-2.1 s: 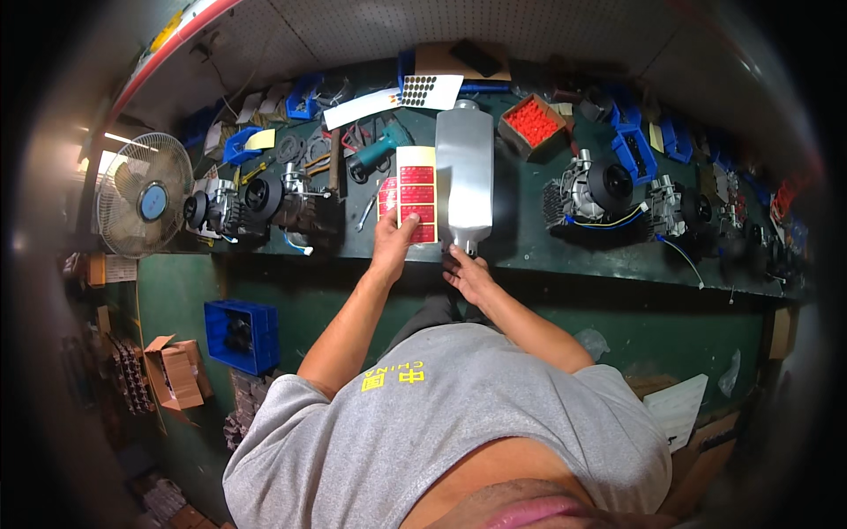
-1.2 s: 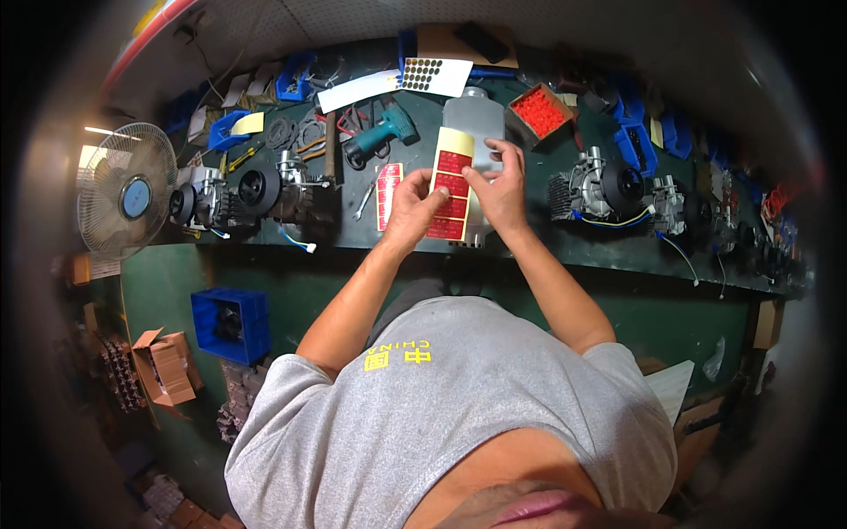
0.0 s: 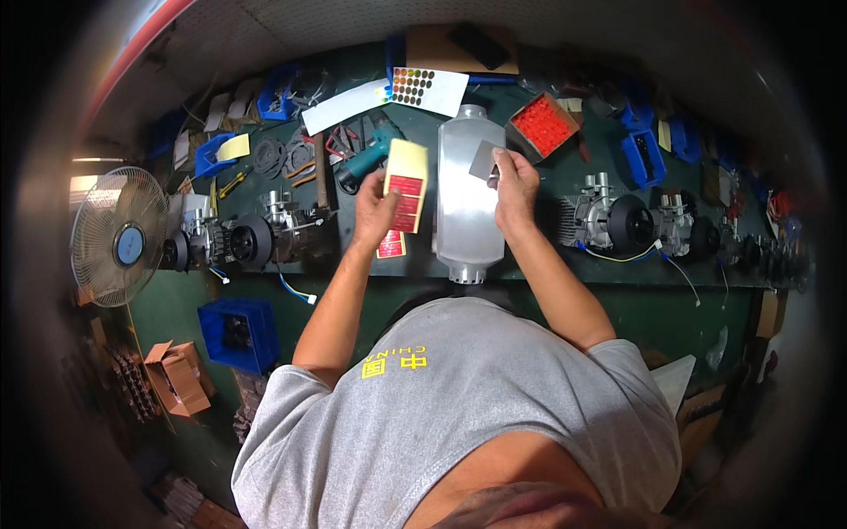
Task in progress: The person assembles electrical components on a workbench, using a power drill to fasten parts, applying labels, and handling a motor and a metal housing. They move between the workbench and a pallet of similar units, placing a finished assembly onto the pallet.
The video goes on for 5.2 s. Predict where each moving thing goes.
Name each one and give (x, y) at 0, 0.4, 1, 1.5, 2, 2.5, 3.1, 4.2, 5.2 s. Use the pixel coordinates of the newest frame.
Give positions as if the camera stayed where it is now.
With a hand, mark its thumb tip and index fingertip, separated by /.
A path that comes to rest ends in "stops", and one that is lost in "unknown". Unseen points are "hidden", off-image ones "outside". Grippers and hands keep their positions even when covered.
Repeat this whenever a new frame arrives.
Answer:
yellow backing sheet with red labels: (405, 186) (390, 187) (390, 187) (390, 187) (390, 187) (390, 187) (390, 187) (392, 196) (434, 148)
red rectangular label: (484, 161) (460, 167) (475, 162) (476, 143) (474, 134) stops
left hand: (399, 187)/(395, 173) (438, 161)/(461, 167) (457, 159)/(460, 167) (460, 141)/(452, 149) (460, 133)/(450, 139) (461, 135)/(452, 139) (446, 136)/(435, 122) (380, 218)/(369, 211) (437, 141)/(436, 137)
right hand: (498, 149)/(492, 153) (465, 183)/(466, 170) (493, 165)/(500, 153) (489, 145)/(502, 134) (488, 136)/(501, 128) (489, 136)/(501, 128) (512, 149)/(522, 144) (530, 235)/(536, 231) (511, 162)/(514, 157)

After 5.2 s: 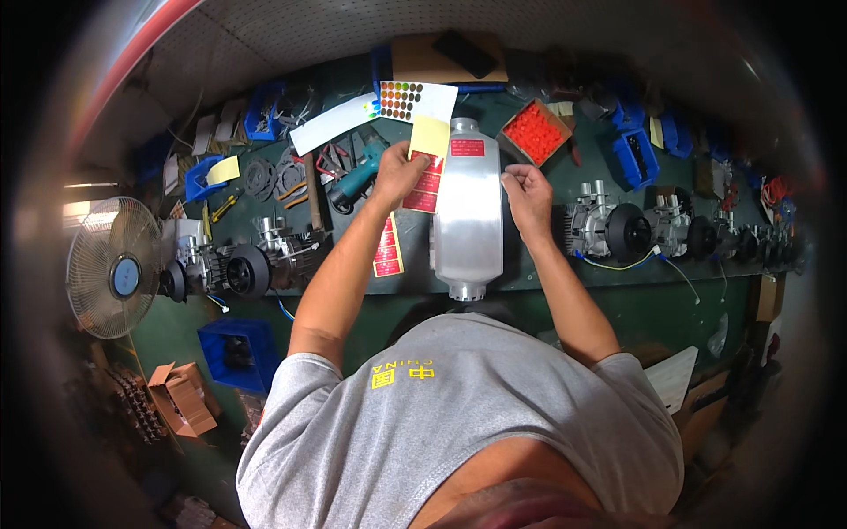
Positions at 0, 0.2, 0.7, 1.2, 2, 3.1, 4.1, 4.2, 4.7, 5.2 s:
yellow backing sheet with red labels: (426, 165) (425, 161) (426, 156) (429, 162) (433, 164) (362, 208) stops
red rectangular label: (467, 148) (467, 148) (467, 148) (463, 148) (458, 148) (476, 173) (470, 162) (470, 161) (467, 149) (467, 149)
left hand: (429, 157)/(427, 153) (428, 146)/(419, 142) (431, 140)/(420, 138) (435, 144)/(427, 142) (438, 142)/(438, 146) (463, 167)/(456, 165) (451, 164)/(446, 173) (450, 162)/(443, 173) (453, 153)/(442, 160) (453, 153)/(442, 159)
right hand: (505, 175)/(508, 170) (501, 172)/(503, 168) (506, 176)/(508, 173) (475, 154)/(475, 142) (465, 141)/(452, 134) (479, 159)/(459, 127) (486, 165)/(486, 159) (484, 162)/(487, 154) (481, 148)/(491, 137) (482, 148)/(492, 137)

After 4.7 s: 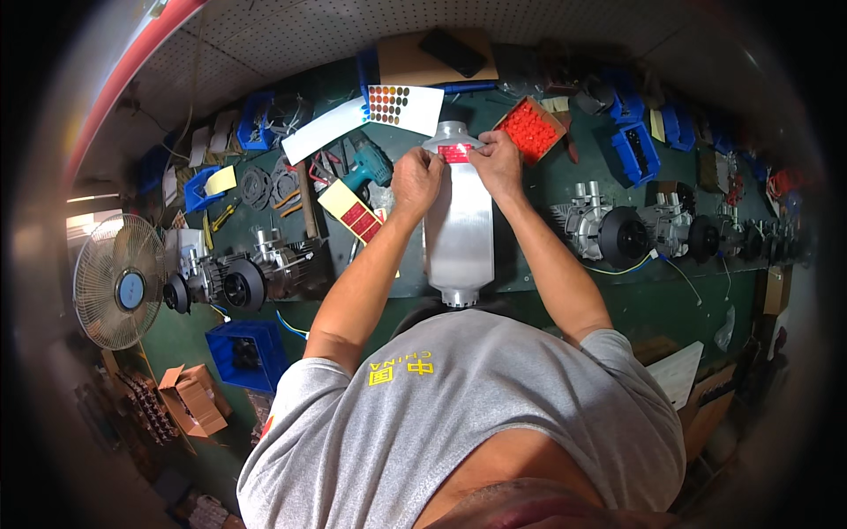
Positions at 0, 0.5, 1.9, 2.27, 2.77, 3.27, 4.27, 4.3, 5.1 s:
teal cordless drill: (367, 167) (367, 167) (367, 167) (367, 167) (367, 167) (367, 167) (367, 165) (365, 166) (465, 346)
left hand: (441, 157)/(432, 165) (441, 158)/(431, 164) (452, 163)/(440, 142) (468, 160)/(462, 138) (386, 306)/(382, 299) (400, 316)/(393, 308) (373, 174)/(355, 161) (374, 172)/(355, 161) (411, 305)/(408, 281)
right hand: (471, 151)/(481, 139) (472, 151)/(482, 139) (519, 223)/(526, 217) (518, 259)/(525, 252) (495, 287)/(496, 281) (531, 295)/(530, 291) (524, 317)/(524, 312) (521, 314)/(522, 309) (449, 306)/(447, 289)

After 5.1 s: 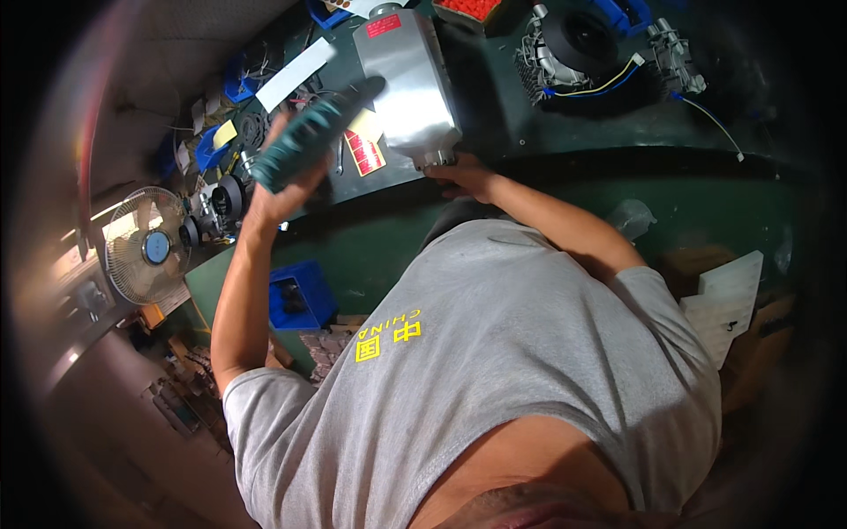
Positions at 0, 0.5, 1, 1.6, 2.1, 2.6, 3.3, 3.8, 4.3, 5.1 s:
teal cordless drill: (307, 136) (379, 191) (396, 202) (393, 187) (376, 188) (265, 101) (264, 45) (265, 50) (292, 27) (319, 6)
left hand: (331, 152)/(317, 128) (375, 214)/(366, 192) (378, 215)/(374, 188) (383, 206)/(380, 186) (387, 212)/(387, 188) (294, 130)/(290, 107) (271, 66)/(272, 60) (268, 68)/(270, 60) (279, 56)/(282, 39) (288, 45)/(297, 29)
right hand: (427, 177)/(431, 165) (425, 172)/(430, 165) (423, 170)/(430, 167) (425, 171)/(431, 164) (455, 160)/(448, 154) (489, 118)/(486, 114) (487, 164)/(487, 161) (458, 176)/(460, 173) (451, 173)/(456, 166) (451, 169)/(460, 171)

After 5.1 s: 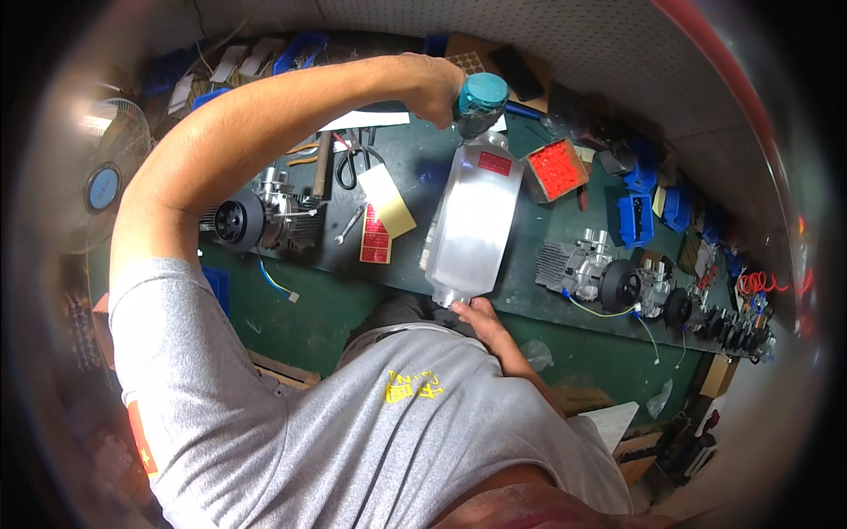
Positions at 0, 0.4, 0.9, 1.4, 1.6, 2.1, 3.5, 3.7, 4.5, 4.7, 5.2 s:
red rectangular label: (495, 163) (495, 163) (495, 163) (495, 163) (495, 163) (487, 149) (391, 97) stops
silver housing top cover: (474, 221) (474, 221) (474, 221) (474, 221) (471, 219) (458, 214) (381, 148) stops
teal cordless drill: (479, 104) (442, 100) (387, 209) (389, 229) (371, 236) stops
finned motor assembly with black fan and wires: (589, 274) (589, 274) (589, 274) (589, 274) (589, 274) (589, 274) (579, 261) (586, 264) (562, 298) (552, 285) (488, 227)
left hand: (433, 122)/(447, 109) (421, 135)/(423, 113) (373, 226)/(371, 200) (381, 256)/(378, 234) (430, 303)/(433, 303) (411, 292)/(421, 289) (413, 180)/(397, 162) (613, 247)/(605, 219) (541, 283)/(534, 279) (515, 279)/(512, 276) (437, 254)/(437, 256)
right hand: (454, 305)/(452, 302) (462, 302)/(461, 301) (527, 234)/(525, 243) (502, 130)/(501, 121) (499, 128)/(495, 123) (493, 114)/(489, 113) (580, 288)/(537, 271) (584, 282)/(550, 261) (567, 290)/(556, 275) (566, 279)/(578, 262) (494, 216)/(546, 183)

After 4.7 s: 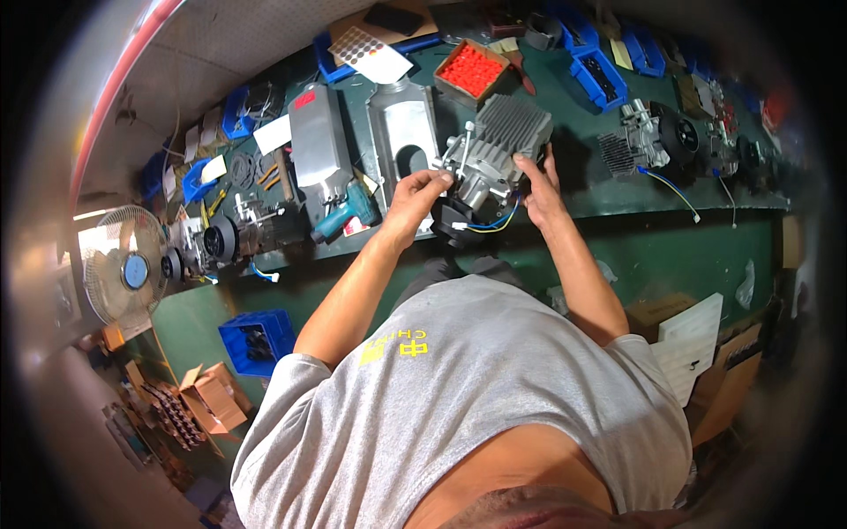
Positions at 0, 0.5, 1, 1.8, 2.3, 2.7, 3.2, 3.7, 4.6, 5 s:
silver housing bottom shell with hole: (405, 139) (405, 139) (405, 139) (405, 139) (405, 139) (414, 156) stops
finned motor assembly with black fan and wires: (491, 165) (407, 146) (402, 157) (411, 157) (410, 156) (414, 154) (424, 154) stops
left hand: (448, 177)/(452, 179) (387, 195)/(390, 198) (397, 200)/(401, 200) (401, 205)/(398, 202) (401, 205)/(395, 206) (403, 197)/(399, 193) (420, 200)/(410, 195) (409, 215)/(410, 212) (391, 221)/(391, 239) (350, 203)/(352, 225)
right hand: (519, 158)/(539, 140) (410, 136)/(449, 83) (399, 149)/(427, 96) (466, 184)/(465, 194) (447, 193)/(454, 196) (450, 187)/(458, 186) (464, 181)/(465, 180) (510, 233)/(511, 232) (512, 249)/(514, 247) (535, 267)/(537, 264)

